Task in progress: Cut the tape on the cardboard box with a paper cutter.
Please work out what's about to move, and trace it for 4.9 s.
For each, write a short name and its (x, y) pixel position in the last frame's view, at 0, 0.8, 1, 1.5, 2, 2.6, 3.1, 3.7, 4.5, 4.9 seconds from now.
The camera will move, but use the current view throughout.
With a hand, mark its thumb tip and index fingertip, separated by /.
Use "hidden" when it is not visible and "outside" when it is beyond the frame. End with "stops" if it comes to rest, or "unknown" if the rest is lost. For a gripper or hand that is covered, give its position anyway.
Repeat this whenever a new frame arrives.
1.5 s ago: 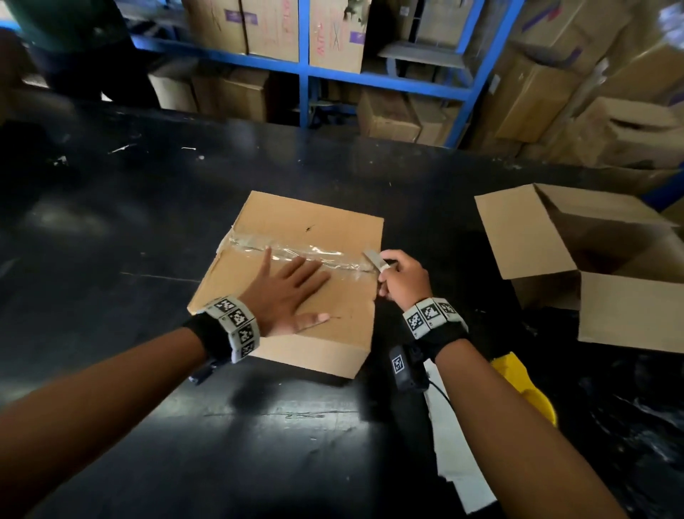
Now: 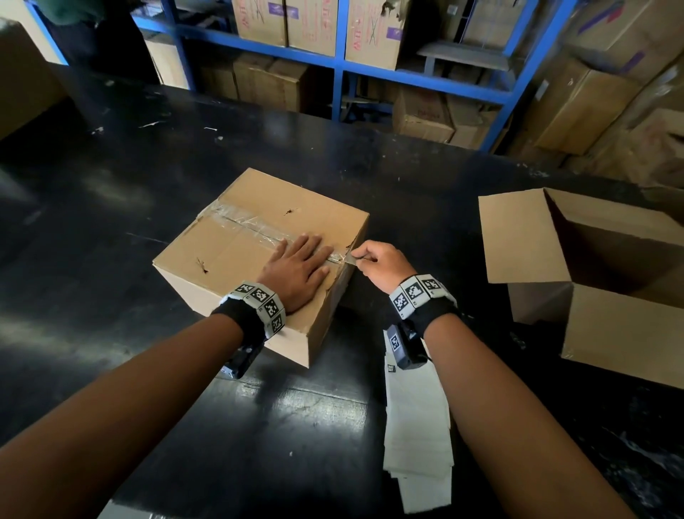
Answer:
paper cutter: (353, 259) (349, 269) (347, 268) (346, 274) (366, 278) (352, 296) (344, 284) (345, 274) (307, 263) (320, 243)
left hand: (328, 265)/(332, 242) (329, 265)/(333, 243) (339, 284)/(333, 246) (329, 291)/(331, 252) (330, 295)/(329, 253) (323, 301)/(323, 255) (324, 300)/(323, 257) (322, 301)/(322, 257) (246, 265)/(247, 219) (263, 263)/(250, 226)
right hand: (359, 261)/(351, 258) (356, 270)/(347, 267) (355, 270)/(345, 267) (355, 275)/(346, 273) (373, 282)/(371, 279) (353, 300)/(350, 296) (340, 291)/(345, 287) (346, 278)/(350, 277) (315, 270)/(308, 259) (329, 251)/(320, 245)

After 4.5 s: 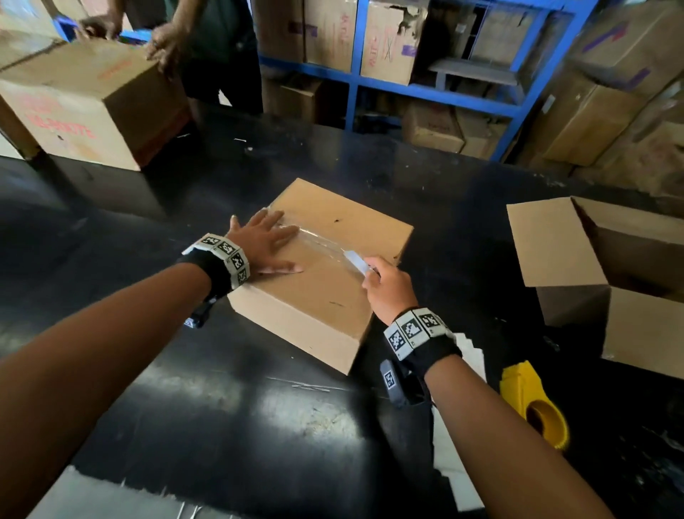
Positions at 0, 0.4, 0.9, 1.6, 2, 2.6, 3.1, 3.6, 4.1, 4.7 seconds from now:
taped cardboard box: (323, 270) (325, 264) (331, 271) (359, 253) (365, 255) (331, 247) (341, 234) stops
paper cutter: (361, 265) (373, 247) (385, 263) (400, 245) (405, 261) (388, 240) (396, 277) (394, 280) (392, 275) (384, 275)
left hand: (304, 267)/(298, 225) (320, 265)/(302, 231) (308, 271)/(327, 238) (362, 264)/(350, 240) (339, 253)/(343, 231) (329, 288)/(322, 264) (353, 264)/(345, 237) stops
right hand: (371, 272)/(361, 262) (382, 254)/(371, 249) (396, 270)/(391, 273) (408, 251)/(406, 258) (412, 263)/(415, 266) (398, 246)/(392, 246) (405, 287)/(397, 276) (407, 288)/(396, 278) (399, 281)/(389, 271) (391, 277)/(385, 268)

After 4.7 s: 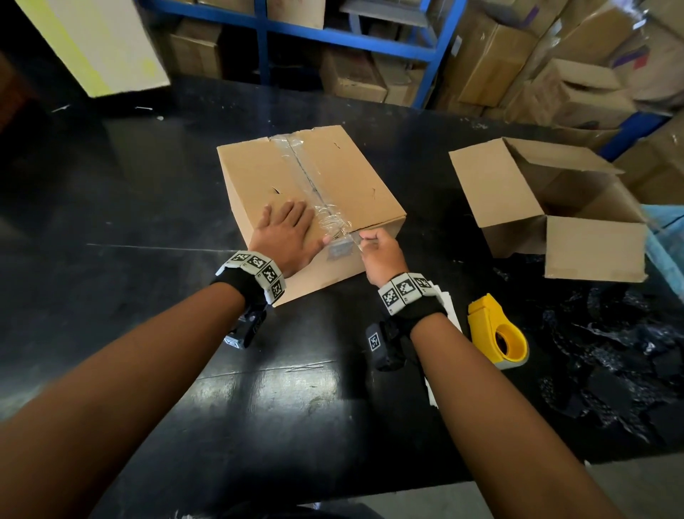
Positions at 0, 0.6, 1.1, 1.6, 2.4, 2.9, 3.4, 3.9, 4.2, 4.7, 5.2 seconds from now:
taped cardboard box: (310, 207) (309, 207) (308, 207) (309, 207) (288, 230) (291, 232) (294, 231) stops
paper cutter: (359, 242) (354, 244) (344, 243) (343, 248) (290, 161) (267, 154) (260, 159) (280, 176) (298, 194) (311, 208) (342, 234)
left hand: (326, 236)/(310, 207) (313, 231)/(311, 207) (314, 232)/(311, 207) (313, 232)/(310, 207) (287, 211)/(278, 199) (264, 187)/(254, 167) (265, 186)/(253, 168) (263, 188)/(252, 167) (265, 187)/(253, 167) (307, 232)/(289, 203) (310, 230)/(288, 203)
right hand: (368, 242)/(358, 235) (358, 244)/(354, 241) (347, 244)/(343, 240) (352, 249)/(349, 248) (305, 163)/(294, 161) (277, 156)/(270, 158) (275, 163)/(262, 161) (293, 179)/(288, 188) (311, 195)/(305, 209) (323, 208)/(313, 213) (347, 235)/(340, 237)

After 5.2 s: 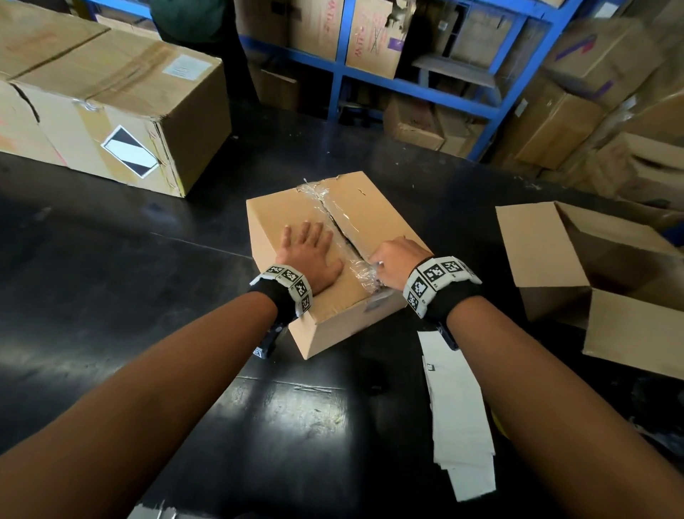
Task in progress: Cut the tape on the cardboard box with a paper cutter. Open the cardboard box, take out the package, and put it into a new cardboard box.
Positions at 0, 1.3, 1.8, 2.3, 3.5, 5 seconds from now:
taped cardboard box: (331, 257) (341, 261) (337, 257) (335, 257) (347, 257) (341, 293)
paper cutter: (374, 265) (437, 315) (381, 370) (380, 364) (380, 364) hidden
left hand: (345, 256)/(330, 228) (362, 278)/(363, 252) (333, 264)/(334, 240) (325, 240)/(313, 204) (322, 252)/(318, 232) (298, 298)/(302, 280)
right hand: (379, 267)/(372, 268) (439, 320)/(434, 308) (382, 367)/(383, 376) (359, 280)/(382, 271) (370, 256)/(372, 249) (391, 305)/(382, 302)

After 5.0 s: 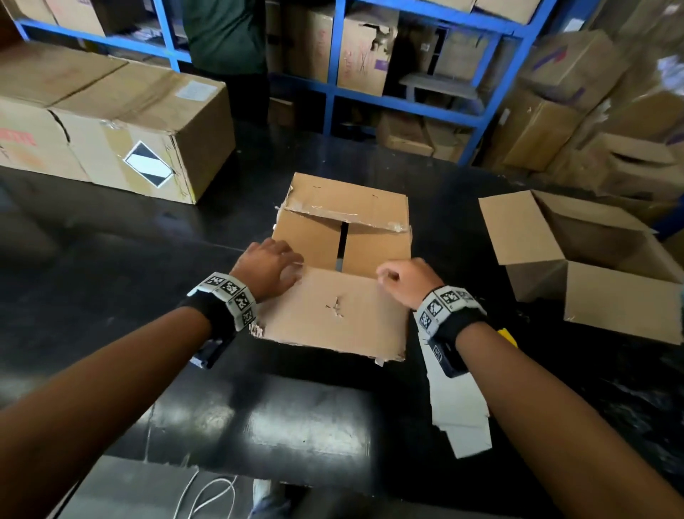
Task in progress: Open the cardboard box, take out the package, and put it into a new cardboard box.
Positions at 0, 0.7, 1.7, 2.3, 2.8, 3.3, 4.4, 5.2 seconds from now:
taped cardboard box: (338, 268) (340, 260) (328, 253) (336, 245) (343, 249) (338, 259) stops
black wrapped package with white label: hidden hidden (340, 253) (340, 253) (340, 253) (340, 253) (344, 254) (342, 267)
left hand: (301, 273)/(303, 259) (336, 260)/(339, 264) (283, 238)/(270, 215) (301, 244)/(293, 212) (308, 236)/(301, 214) (327, 198)/(332, 160) (342, 206)/(337, 196) (340, 238)/(316, 224)
right hand: (382, 275)/(375, 275) (390, 199)/(393, 193) (357, 246)/(352, 232) (390, 204)/(382, 192) (460, 239)/(456, 225) (395, 225)/(397, 198) (365, 223)/(372, 220) (361, 237)/(379, 225)

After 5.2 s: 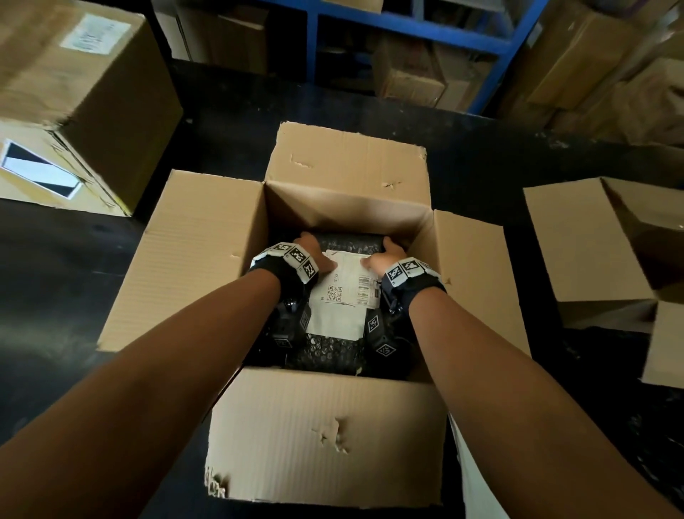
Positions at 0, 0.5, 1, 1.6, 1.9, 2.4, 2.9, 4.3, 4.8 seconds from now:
black wrapped package with white label: (340, 300) (355, 271) (480, 281) outside outside outside outside outside (645, 263)
plain cardboard box with loose flaps: (631, 252) (631, 252) (631, 252) (631, 252) (631, 252) (631, 252) (540, 279) (666, 290) (666, 290)
left hand: (336, 264)/(302, 240) (344, 239)/(308, 194) (458, 232)/(395, 109) outside outside outside (645, 235)/(651, 207) outside (649, 245)/(612, 216)
right hand: (365, 262)/(389, 238) (392, 218)/(416, 180) (573, 174)/(648, 95) outside outside outside outside outside (662, 250)/(667, 214)

